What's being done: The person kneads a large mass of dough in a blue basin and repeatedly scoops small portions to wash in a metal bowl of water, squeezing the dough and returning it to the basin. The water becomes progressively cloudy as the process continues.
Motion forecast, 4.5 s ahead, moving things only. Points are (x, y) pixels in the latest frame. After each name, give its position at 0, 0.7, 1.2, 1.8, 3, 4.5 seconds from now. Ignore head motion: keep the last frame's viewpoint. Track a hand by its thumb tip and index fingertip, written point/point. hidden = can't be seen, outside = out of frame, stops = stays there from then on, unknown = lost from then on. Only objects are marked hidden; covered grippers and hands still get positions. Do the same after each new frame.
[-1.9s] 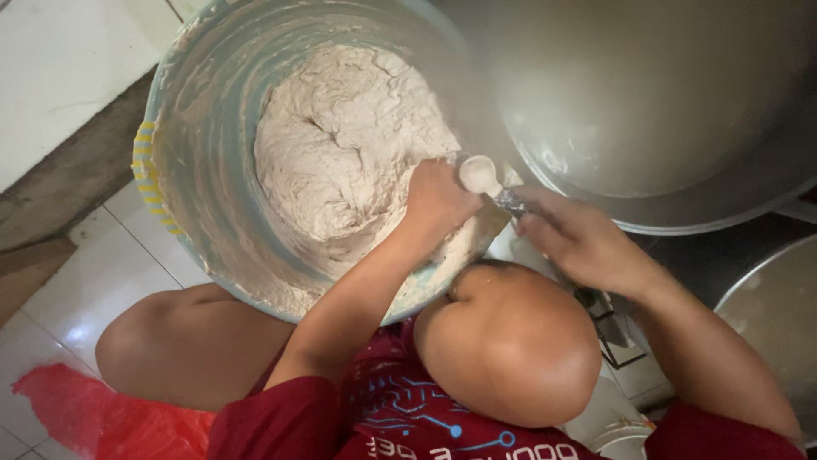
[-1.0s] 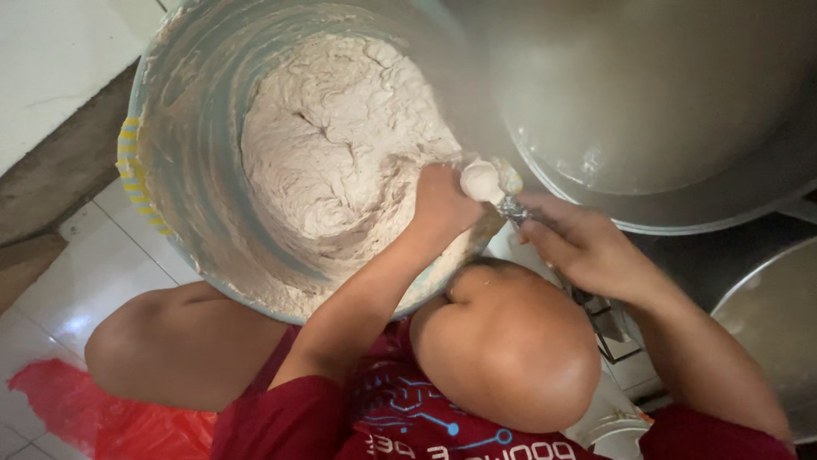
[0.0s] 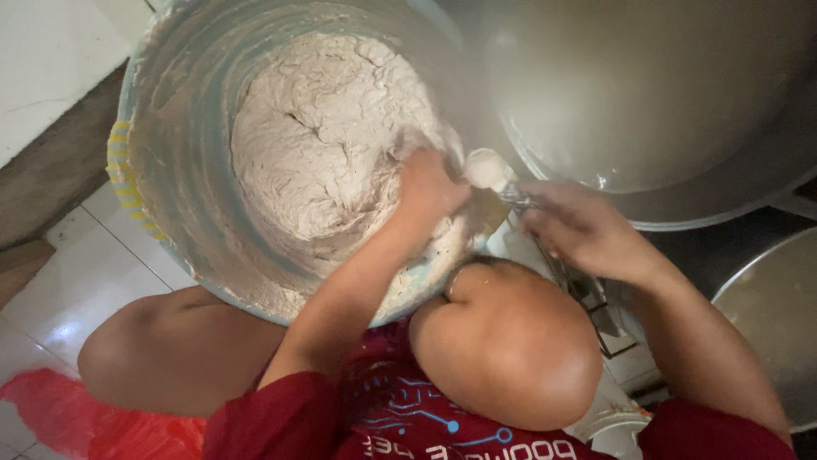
small white scoop with foil-wrapped handle: (499, 183) (517, 182) (554, 162) (494, 186) (495, 188) hidden
large mass of pale dough: (332, 137) (340, 138) (335, 142) (330, 137) (335, 135) (346, 161)
left hand: (464, 180)/(450, 172) (497, 180)/(482, 170) (479, 162)/(460, 155) (487, 182)/(480, 167) (484, 183)/(482, 166) (452, 134)/(424, 133)
right hand: (535, 219)/(519, 190) (557, 221)/(553, 189) (577, 203)/(574, 186) (523, 221)/(515, 181) (527, 221)/(513, 189) (637, 150)/(641, 113)

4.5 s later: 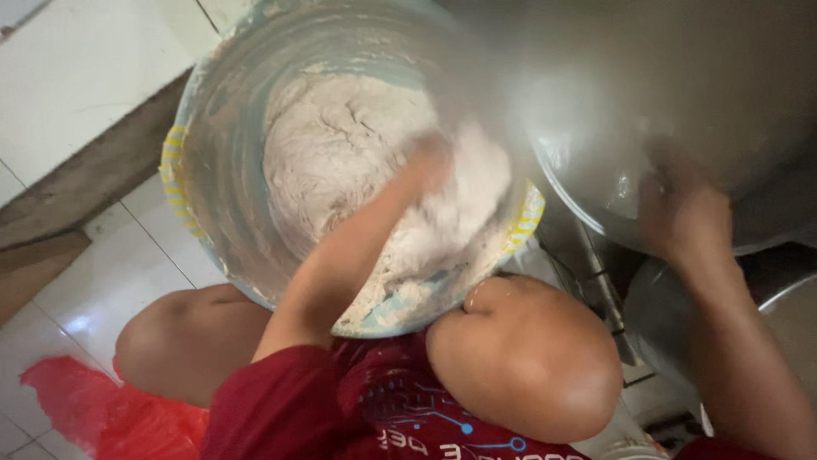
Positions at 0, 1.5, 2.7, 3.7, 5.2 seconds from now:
small white scoop with foil-wrapped handle: hidden (529, 190) (544, 187) (563, 168) hidden
large mass of pale dough: (373, 174) (365, 154) (355, 154) stops
left hand: (475, 155)/(447, 152) (503, 191)/(494, 180) (488, 187)/(462, 188) (482, 178)/(457, 177) (490, 189)/(500, 168)
right hand: (651, 180)/(656, 147) (554, 224)/(546, 185) (575, 231)/(564, 201) (583, 219)/(572, 204) (612, 174)/(616, 178)

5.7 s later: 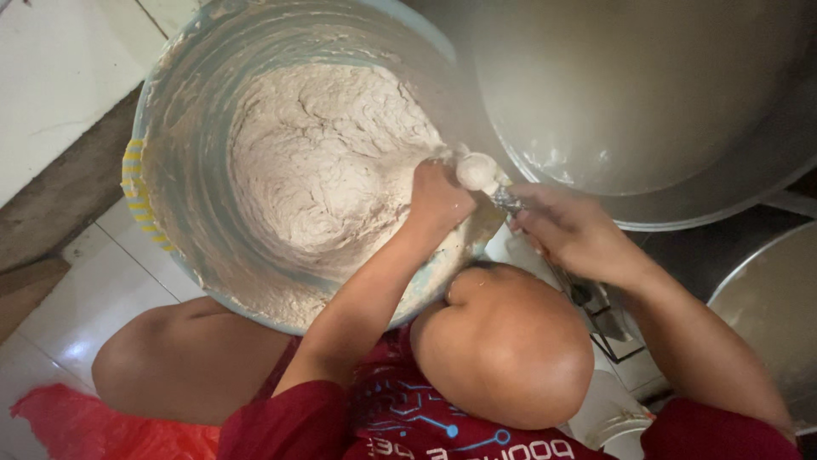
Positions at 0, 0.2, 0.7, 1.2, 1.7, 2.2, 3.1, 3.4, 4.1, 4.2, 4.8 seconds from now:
small white scoop with foil-wrapped handle: (490, 185) (548, 155) (496, 178) (492, 187) (489, 196) hidden hidden hidden (500, 181) (487, 192) (496, 190)
large mass of pale dough: (329, 155) (330, 156) (330, 156) (332, 158) (328, 157) (329, 163) (351, 172) (348, 168) (336, 158) stops
left hand: (470, 181)/(464, 178) (469, 169)/(445, 179) (482, 189)/(479, 176) (475, 177)/(459, 181) (483, 198)/(475, 190) (477, 191)/(461, 194) (263, 180)/(255, 193) (373, 276)/(348, 284) (483, 194)/(475, 180) (476, 192)/(473, 179) (470, 181)/(462, 179)
right hand: (523, 218)/(508, 193) (558, 191)/(558, 170) (523, 217)/(520, 180) (580, 183)/(583, 151) (515, 226)/(510, 190) (595, 186)/(603, 178) (596, 166)/(600, 156) (593, 158)/(605, 153) (527, 223)/(523, 182) (511, 225)/(502, 181) (590, 188)/(591, 172)

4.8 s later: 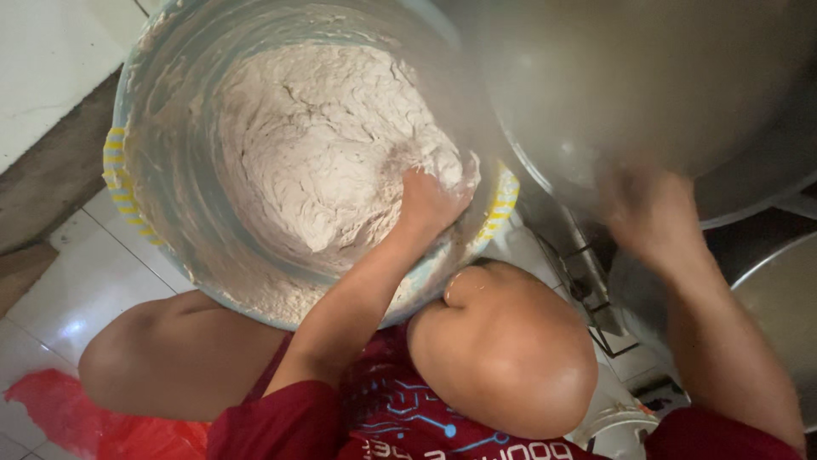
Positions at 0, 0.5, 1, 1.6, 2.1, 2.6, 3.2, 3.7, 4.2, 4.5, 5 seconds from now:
small white scoop with foil-wrapped handle: (500, 184) (506, 182) (516, 167) (526, 151) (525, 150) (525, 150) (496, 180) (501, 179) (506, 177) (509, 176) (541, 146)
large mass of pale dough: (325, 144) (322, 145) (325, 144) (330, 148) (319, 143) (320, 144) (320, 144) (337, 156) (326, 145) stops
left hand: (472, 170)/(464, 168) (469, 183)/(454, 180) (481, 183)/(472, 174) (451, 123)/(416, 127) (478, 159)/(480, 151) (470, 164)/(438, 173) (488, 181)/(481, 176) (329, 224)/(329, 239) (469, 177)/(464, 162) (484, 182)/(471, 172) (468, 162)/(433, 175)
right hand: (598, 182)/(600, 164) (538, 222)/(526, 187) (573, 201)/(573, 177) (553, 192)/(545, 186) (579, 185)/(583, 175) (558, 195)/(548, 188) (527, 220)/(520, 181) (576, 178)/(569, 177) (615, 157)/(624, 153) (545, 216)/(536, 186) (563, 197)/(562, 172)

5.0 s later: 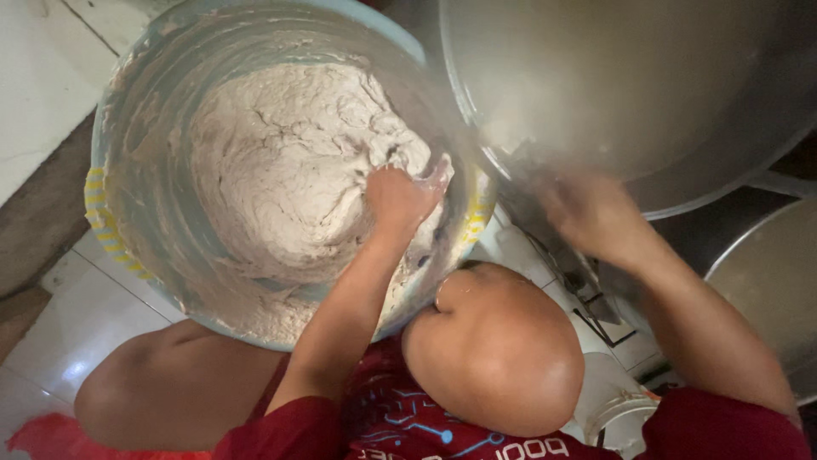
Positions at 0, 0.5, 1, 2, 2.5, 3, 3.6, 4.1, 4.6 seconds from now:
small white scoop with foil-wrapped handle: (513, 146) (476, 182) hidden hidden hidden hidden (484, 187) (517, 149) (475, 192)
large mass of pale dough: (301, 164) (300, 163) (303, 163) (333, 178) (336, 189) (341, 177) (318, 178) (323, 174) (315, 173)
left hand: (446, 168)/(414, 184) (467, 187)/(461, 176) (456, 171)/(436, 179) (328, 75)/(322, 80) (379, 119)/(341, 107) (343, 279)/(326, 284) (462, 190)/(452, 180) (448, 181)/(418, 195) (465, 197)/(459, 188)
right hand: (539, 194)/(537, 169) (509, 219)/(499, 183) (575, 187)/(575, 168) (611, 123)/(620, 105) (603, 135)/(611, 130) (580, 165)/(591, 143) (525, 217)/(516, 188) (543, 199)/(538, 170) (511, 230)/(499, 192)

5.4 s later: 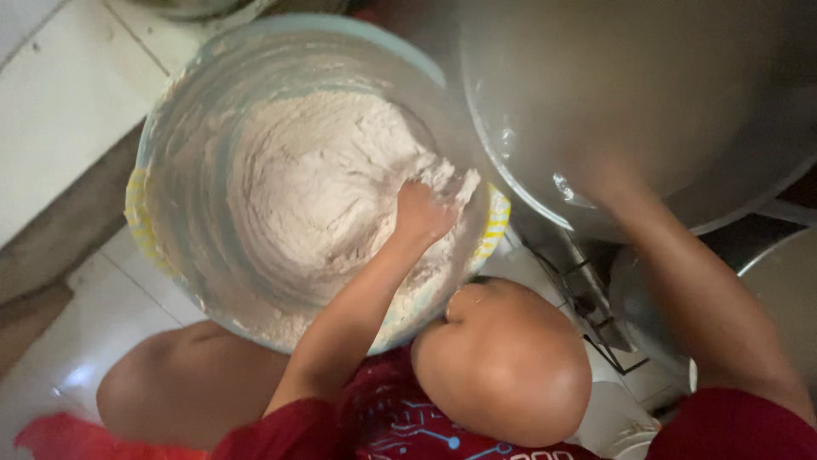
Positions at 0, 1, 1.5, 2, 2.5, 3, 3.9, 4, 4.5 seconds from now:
small white scoop with foil-wrapped handle: hidden hidden (478, 196) (481, 194) (485, 192) hidden hidden hidden (480, 215)
left hand: (464, 196)/(459, 184) (465, 182)/(455, 187) (460, 196)/(450, 187) (453, 200)/(433, 201) (475, 194)/(471, 183) (462, 180)/(444, 195) (468, 194)/(458, 193) (466, 189)/(462, 188) (458, 203)/(443, 214)
right hand: (559, 148)/(562, 134) (580, 170)/(581, 165) (507, 226)/(497, 197) (588, 134)/(592, 128) (512, 220)/(502, 191) (577, 154)/(572, 143) (572, 153)/(568, 135) (581, 165)/(580, 151) (518, 243)/(500, 217)

